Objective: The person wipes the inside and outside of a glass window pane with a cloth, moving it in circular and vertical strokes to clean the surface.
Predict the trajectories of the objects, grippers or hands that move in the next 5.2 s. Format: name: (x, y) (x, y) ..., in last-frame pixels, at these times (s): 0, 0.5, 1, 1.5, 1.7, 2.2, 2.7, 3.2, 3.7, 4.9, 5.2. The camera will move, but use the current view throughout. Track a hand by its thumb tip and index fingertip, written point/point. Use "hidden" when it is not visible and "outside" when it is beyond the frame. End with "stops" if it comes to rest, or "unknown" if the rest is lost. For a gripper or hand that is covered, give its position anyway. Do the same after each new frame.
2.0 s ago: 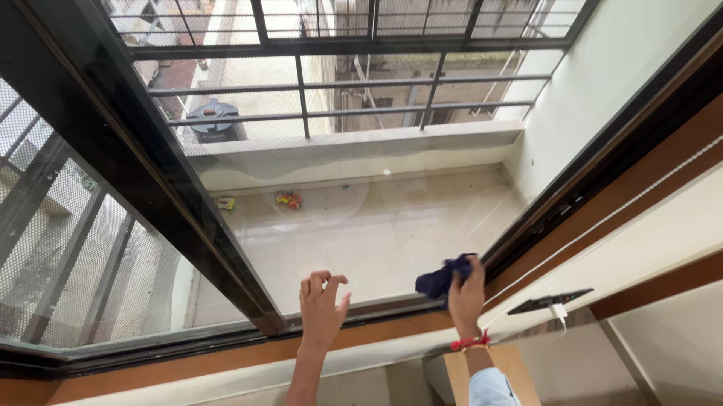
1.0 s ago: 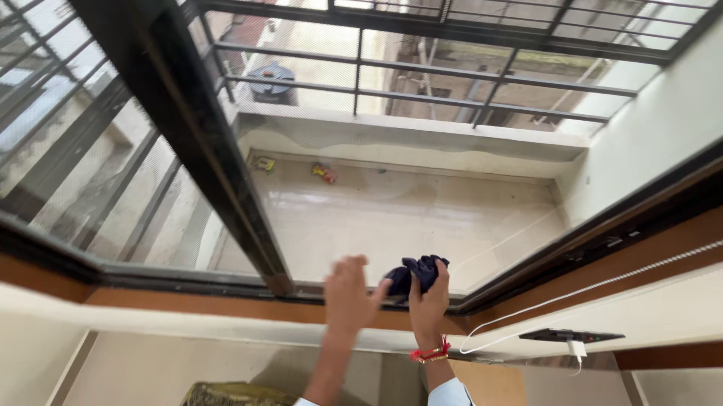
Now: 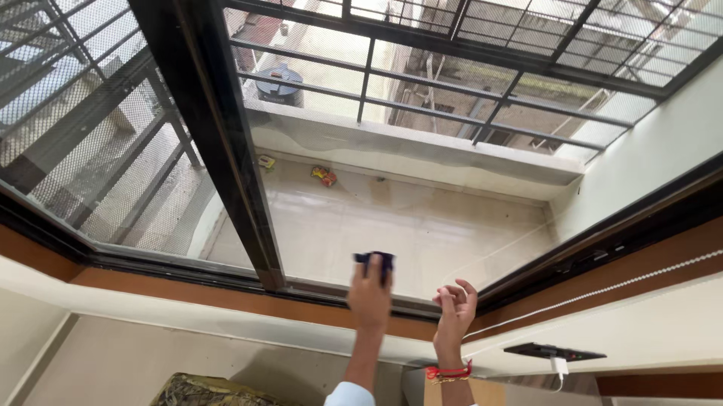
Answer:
dark navy cloth: (375, 265) (370, 265) (347, 261) (321, 257) (282, 259) (292, 257) (281, 256) (265, 255) (271, 255) (315, 261) (311, 262)
left hand: (393, 272)/(380, 255) (381, 269)/(374, 255) (365, 268)/(355, 251) (336, 265)/(323, 253) (286, 261)/(269, 250) (300, 263)/(286, 248) (290, 259)/(274, 246) (265, 258)/(251, 247) (273, 256)/(259, 247) (314, 264)/(304, 254) (317, 263)/(306, 255)
right hand: (445, 291)/(457, 280) (448, 283)/(445, 278) (442, 288)/(436, 280) (416, 285)/(414, 279) (397, 285)/(397, 281) (394, 287)/(398, 284) (368, 286)/(376, 278) (357, 285)/(364, 277) (355, 286)/(364, 276) (360, 299)/(364, 284) (352, 302)/(362, 278)

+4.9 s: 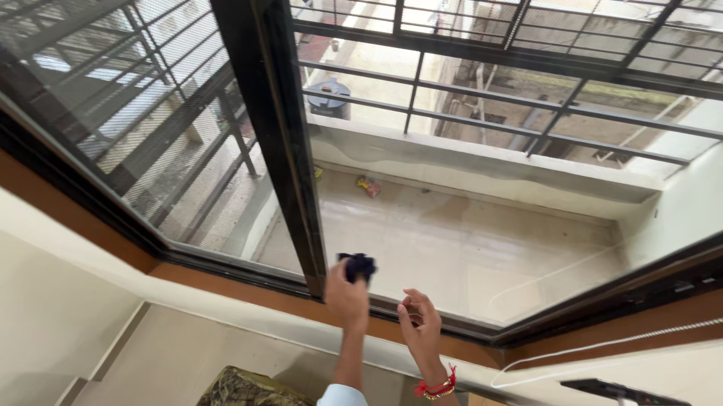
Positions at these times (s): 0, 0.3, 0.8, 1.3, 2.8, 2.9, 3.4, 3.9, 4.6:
dark navy cloth: (358, 267) (354, 268) (384, 270) (394, 279) (415, 287) (434, 292) (445, 290) (461, 291) (501, 302)
left hand: (357, 270)/(348, 260) (361, 269)/(349, 261) (385, 278)/(377, 266) (358, 280)/(353, 270) (380, 277)/(375, 266) (380, 278)/(375, 266) (386, 280)/(380, 264) (403, 281)/(396, 265) (414, 294)/(404, 270)
right hand: (401, 306)/(405, 291) (394, 309)/(404, 286) (379, 286)/(385, 267) (390, 280)/(404, 266) (425, 289)/(438, 274) (445, 292)/(463, 281) (455, 290)/(470, 275) (472, 294)/(483, 278) (512, 304)/(530, 294)

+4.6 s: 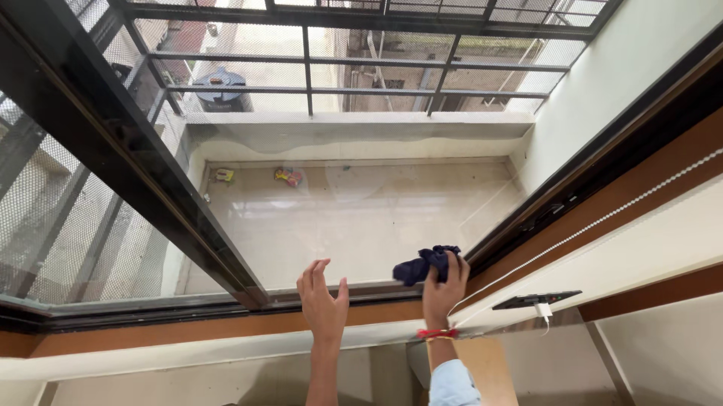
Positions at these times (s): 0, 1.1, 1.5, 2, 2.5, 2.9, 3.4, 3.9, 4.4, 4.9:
dark navy cloth: (426, 266) (452, 264) (435, 268) (442, 270) (440, 270) (436, 275) (424, 274) stops
left hand: (344, 283)/(328, 262) (361, 288)/(350, 270) (377, 290)/(367, 271) (374, 293)/(362, 269) (355, 293)/(343, 269) (353, 291)/(341, 269) (349, 293)/(340, 275) (347, 290)/(338, 276) (349, 286)/(335, 275) (349, 281)/(338, 277)
right hand: (435, 265)/(448, 252) (462, 262)/(473, 247) (444, 267)/(456, 255) (447, 269)/(461, 256) (447, 266)/(464, 255) (446, 270)/(461, 258) (441, 264)/(452, 257) stops

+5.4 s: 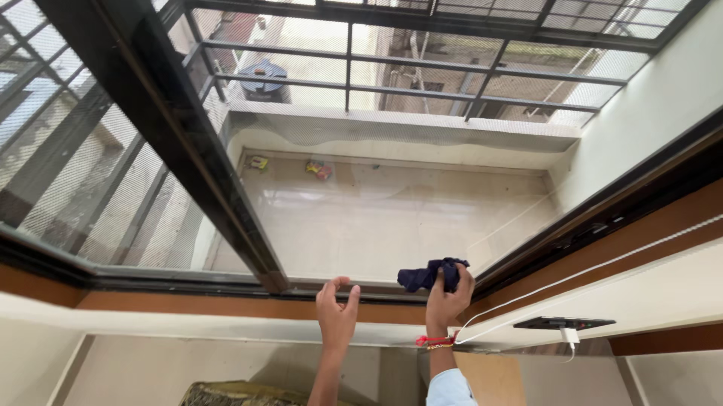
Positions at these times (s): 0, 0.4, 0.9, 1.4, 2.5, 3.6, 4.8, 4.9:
dark navy cloth: (432, 275) (398, 273) (401, 273) (399, 275) (374, 268) (329, 269) (264, 271) (268, 278)
left hand: (358, 287)/(349, 280) (375, 301)/(364, 286) (400, 294)/(394, 271) (424, 278)/(415, 258) (378, 271)/(362, 263) (336, 268)/(327, 266) (268, 269)/(258, 270) (286, 271)/(276, 269)
right hand: (442, 269)/(456, 264) (411, 267)/(424, 261) (403, 269)/(419, 262) (416, 295)/(426, 268) (423, 289)/(428, 283) (403, 291)/(406, 287) (386, 293)/(389, 289) (378, 293)/(381, 288)

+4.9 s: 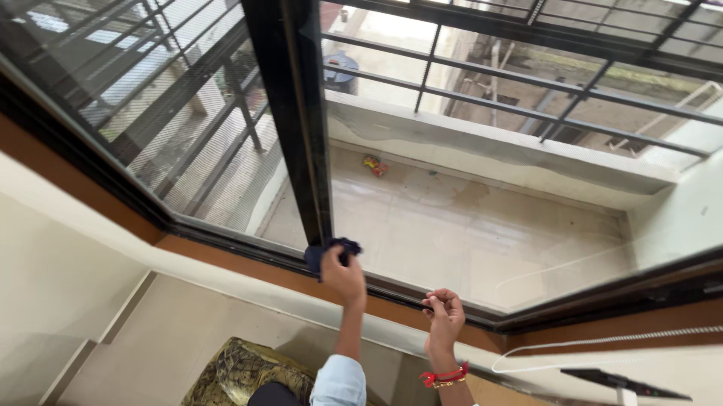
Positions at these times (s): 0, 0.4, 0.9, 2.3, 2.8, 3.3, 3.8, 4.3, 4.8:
dark navy cloth: (332, 255) (325, 251) (346, 255) (367, 264) (365, 266) (388, 274) (412, 280) (435, 285) (455, 291)
left hand: (350, 253)/(341, 249) (328, 246)/(318, 244) (347, 253)/(337, 251) (329, 266)/(324, 259) (345, 270)/(338, 261) (364, 274)/(357, 263) (370, 272)/(348, 253) (384, 271)/(356, 246) (384, 270)/(356, 247)
right hand: (433, 296)/(437, 292) (422, 294)/(426, 290) (387, 299)/(393, 282) (371, 269)/(381, 254) (368, 272)/(373, 254) (390, 283)/(397, 264) (414, 284)/(425, 270) (436, 285)/(449, 273) (461, 293)/(477, 283)

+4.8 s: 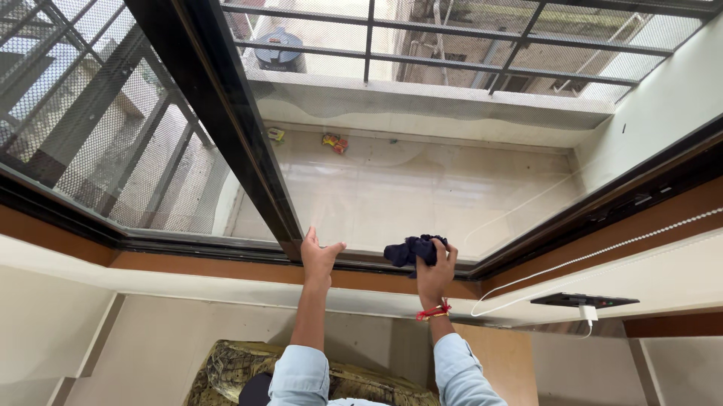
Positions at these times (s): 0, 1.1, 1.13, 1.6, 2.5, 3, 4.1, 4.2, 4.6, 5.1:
dark navy cloth: (415, 250) (431, 258) (435, 258) (430, 255) (454, 255) (472, 263) (492, 260) (487, 261) (496, 263) (493, 265)
left hand: (343, 244)/(313, 227) (335, 241)/(324, 241) (335, 241)/(324, 241) (333, 238)/(324, 234) (346, 249)/(314, 228) (379, 262)/(357, 238) (401, 263)/(388, 244) (405, 262)/(392, 244) (414, 262)/(400, 239) (415, 266)/(404, 245)
right hand: (421, 251)/(433, 238) (436, 259)/(448, 243) (438, 259)/(449, 243) (437, 257)/(447, 241) (461, 258)/(477, 242) (480, 262)/(494, 249) (504, 261)/(520, 248) (496, 262)/(512, 249) (509, 265)/(525, 252) (507, 268)/(523, 253)

